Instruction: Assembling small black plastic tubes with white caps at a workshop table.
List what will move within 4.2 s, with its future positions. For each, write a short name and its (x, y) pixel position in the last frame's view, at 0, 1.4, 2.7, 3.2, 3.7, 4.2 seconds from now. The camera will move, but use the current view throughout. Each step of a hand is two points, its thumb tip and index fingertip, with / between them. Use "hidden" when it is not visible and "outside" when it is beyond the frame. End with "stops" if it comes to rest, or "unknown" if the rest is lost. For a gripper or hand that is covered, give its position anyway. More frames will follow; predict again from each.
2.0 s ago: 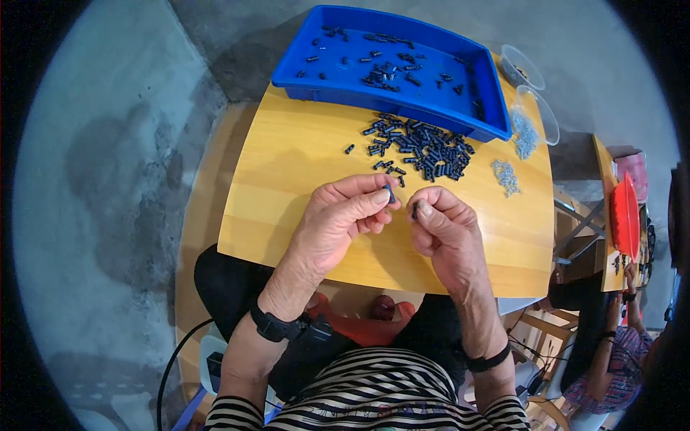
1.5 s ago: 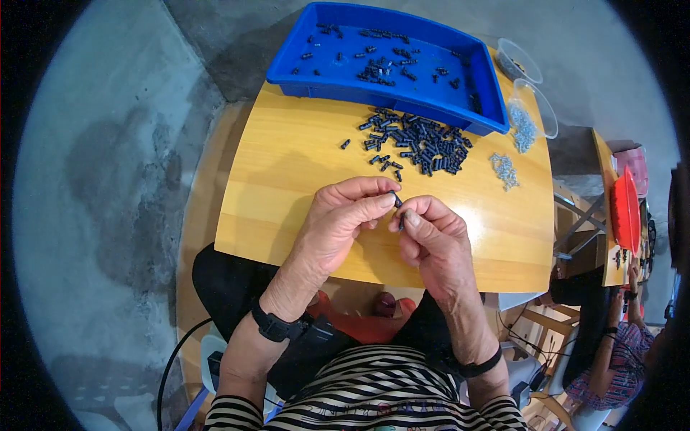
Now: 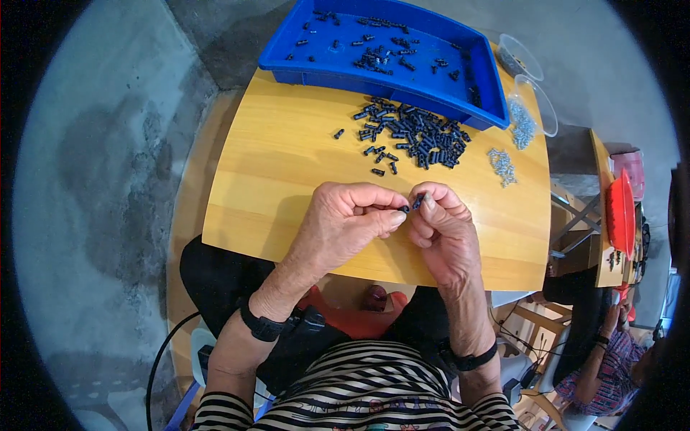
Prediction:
small black plastic tube: (403, 209) (401, 218) (410, 220) (411, 217) (417, 226) (410, 218)
small black plastic valve piece: (418, 201) (452, 180) stops
tiny whitish cap: hidden hidden hidden (502, 213) (437, 226) (431, 222)
left hand: (397, 216)/(402, 206) (397, 225)/(400, 217) (404, 225)/(407, 217) (406, 224)/(409, 216) (412, 233)/(415, 223) (407, 226)/(409, 215)
right hand: (430, 196)/(418, 189) (515, 193)/(517, 187) (495, 189)/(497, 188) (501, 208)/(495, 201) (444, 216)/(431, 209) (442, 210)/(425, 209)

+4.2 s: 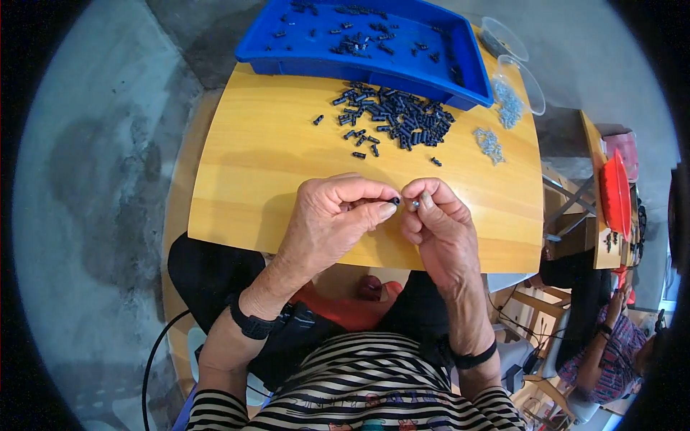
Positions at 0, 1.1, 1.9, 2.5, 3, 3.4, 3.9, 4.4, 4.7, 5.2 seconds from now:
small black plastic tube: (394, 200) (389, 196) (372, 178) (382, 187) (387, 199) (381, 204) (372, 199) (377, 204) (379, 209) (377, 211)
tiny whitish cap: (415, 204) (401, 197) (375, 197) (395, 192) (396, 198) (389, 199) (397, 194) (390, 200) (383, 208) (383, 205)
left hand: (390, 209)/(392, 198) (386, 205)/(390, 192) (366, 185)/(368, 173) (374, 197)/(380, 182) (381, 207)/(384, 195) (374, 210)/(377, 200) (365, 206)/(367, 195) (369, 209)/(372, 197) (369, 215)/(371, 204) (371, 213)/(372, 206)
right hand: (426, 191)/(409, 190) (416, 180)/(397, 180) (380, 200)/(380, 192) (409, 187)/(398, 188) (407, 190)/(397, 191) (399, 191)/(393, 191) (408, 184)/(403, 187) (393, 194)/(385, 190) (387, 201)/(381, 183) (386, 203)/(379, 184)

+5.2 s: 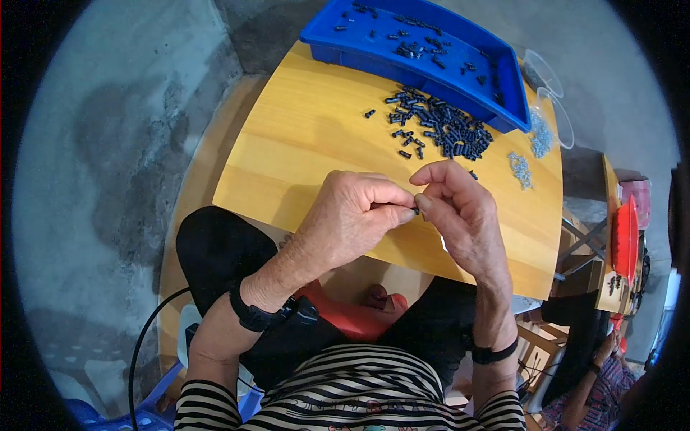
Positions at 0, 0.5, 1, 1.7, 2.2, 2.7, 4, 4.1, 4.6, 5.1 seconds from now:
small black plastic tube: (415, 210) (419, 208) (422, 200) (431, 196) (430, 194) (423, 183) (374, 124) (374, 128) (394, 147) (430, 187)
tiny whitish cap: (422, 205) (423, 203) (424, 200) (433, 196) (433, 194) hidden (376, 124) (376, 128) (396, 147) hidden
small black plastic tube: (404, 154) (404, 154) (404, 154) (404, 154) (404, 154) (404, 154) (404, 154) (404, 154) (407, 153) (464, 182)
left hand: (409, 211)/(410, 205) (413, 213)/(413, 211) (415, 204)/(415, 197) (420, 198)/(426, 187) (420, 200)/(426, 189) (418, 190)/(423, 181) (371, 133)/(372, 124) (371, 136)/(370, 127) (390, 153)/(392, 142) (426, 195)/(426, 186)
right hand: (425, 203)/(421, 184) (424, 194)/(419, 181) (430, 187)/(422, 182) (444, 181)/(425, 175) (441, 187)/(424, 176) (430, 180)/(417, 167) (454, 186)/(455, 176) (437, 177)/(438, 167) (418, 156)/(421, 151) (465, 184)/(465, 171)

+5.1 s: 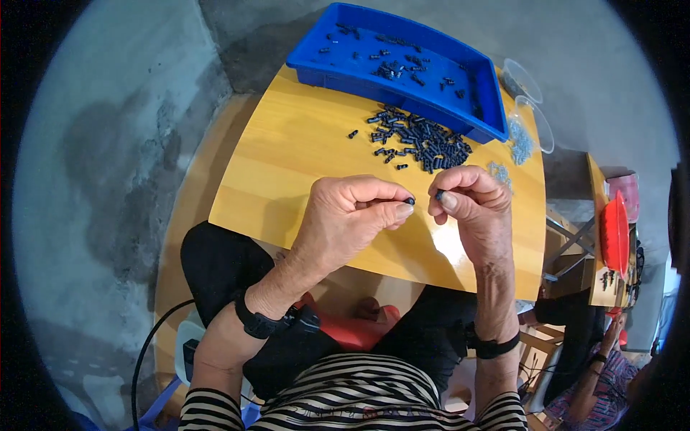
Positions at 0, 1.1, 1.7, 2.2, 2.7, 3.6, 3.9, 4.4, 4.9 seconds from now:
small black plastic tube: (410, 201) (409, 204) (401, 191) (397, 188) (403, 188) (410, 204) stops
small black plastic tube: (440, 195) (415, 197) (403, 187) (406, 187) (409, 187) (415, 198) (419, 198) stops
left hand: (406, 209)/(406, 200) (403, 213)/(406, 203) (399, 197)/(401, 187) (399, 198)/(400, 190) (402, 195)/(404, 188) (406, 208)/(410, 202) (404, 208)/(412, 200) (409, 215)/(413, 205) (411, 216)/(412, 202)
right hand: (442, 196)/(442, 184) (427, 197)/(424, 190) (422, 187)/(415, 181) (412, 187)/(404, 179) (411, 191)/(405, 177) (416, 183)/(404, 182) (418, 183)/(406, 182) (411, 187)/(401, 184) (418, 188)/(403, 182)

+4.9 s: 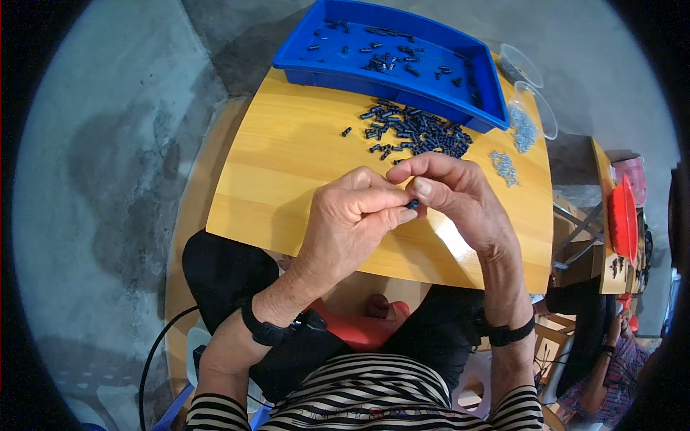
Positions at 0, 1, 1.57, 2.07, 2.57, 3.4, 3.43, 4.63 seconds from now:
small black plastic tube: (411, 205) hidden hidden hidden hidden hidden hidden (581, 225)
left hand: (410, 213)/(409, 199) (404, 319)/(412, 316) (390, 344)/(399, 342) (400, 329)/(416, 326) (385, 281)/(398, 274) (377, 247)/(384, 230) (378, 247)/(385, 229) (397, 252)/(407, 235)
right hand: (414, 184)/(399, 178) (405, 347)/(388, 332) (383, 352)/(373, 358) (412, 332)/(397, 342) (391, 281)/(378, 298) (374, 234)/(365, 256) (375, 233)/(370, 258) (578, 226)/(569, 236)

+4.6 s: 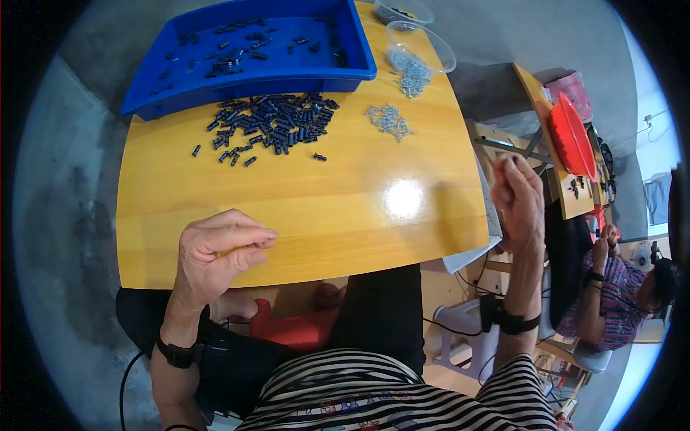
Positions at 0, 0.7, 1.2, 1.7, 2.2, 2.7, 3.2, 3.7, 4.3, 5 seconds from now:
small black plastic valve piece: (319, 157) (319, 157) (319, 157) (313, 163) (309, 162) (311, 162) (313, 162) (315, 162) (282, 177) (288, 169)
small black plastic tube: (250, 162) (250, 162) (250, 162) (250, 162) (255, 167) (261, 173) (266, 178) (265, 185) (261, 190) (256, 197)
left hand: (271, 258)/(275, 237) (272, 234)/(276, 224) (278, 234)/(282, 227) (285, 191)/(288, 183) (277, 169)/(279, 159) (281, 156)/(284, 146) (264, 177)/(271, 165) (265, 190)/(268, 180) (265, 201)/(268, 184) (263, 202)/(268, 196)
right hand: (511, 163)/(502, 177) (483, 147)/(477, 141) (363, 157)/(361, 146) (321, 169)/(322, 159) (319, 167)/(315, 161) (321, 161)/(317, 156) (318, 160)/(316, 156) (322, 159)/(318, 154) (294, 174)/(291, 166) (300, 167)/(298, 159)

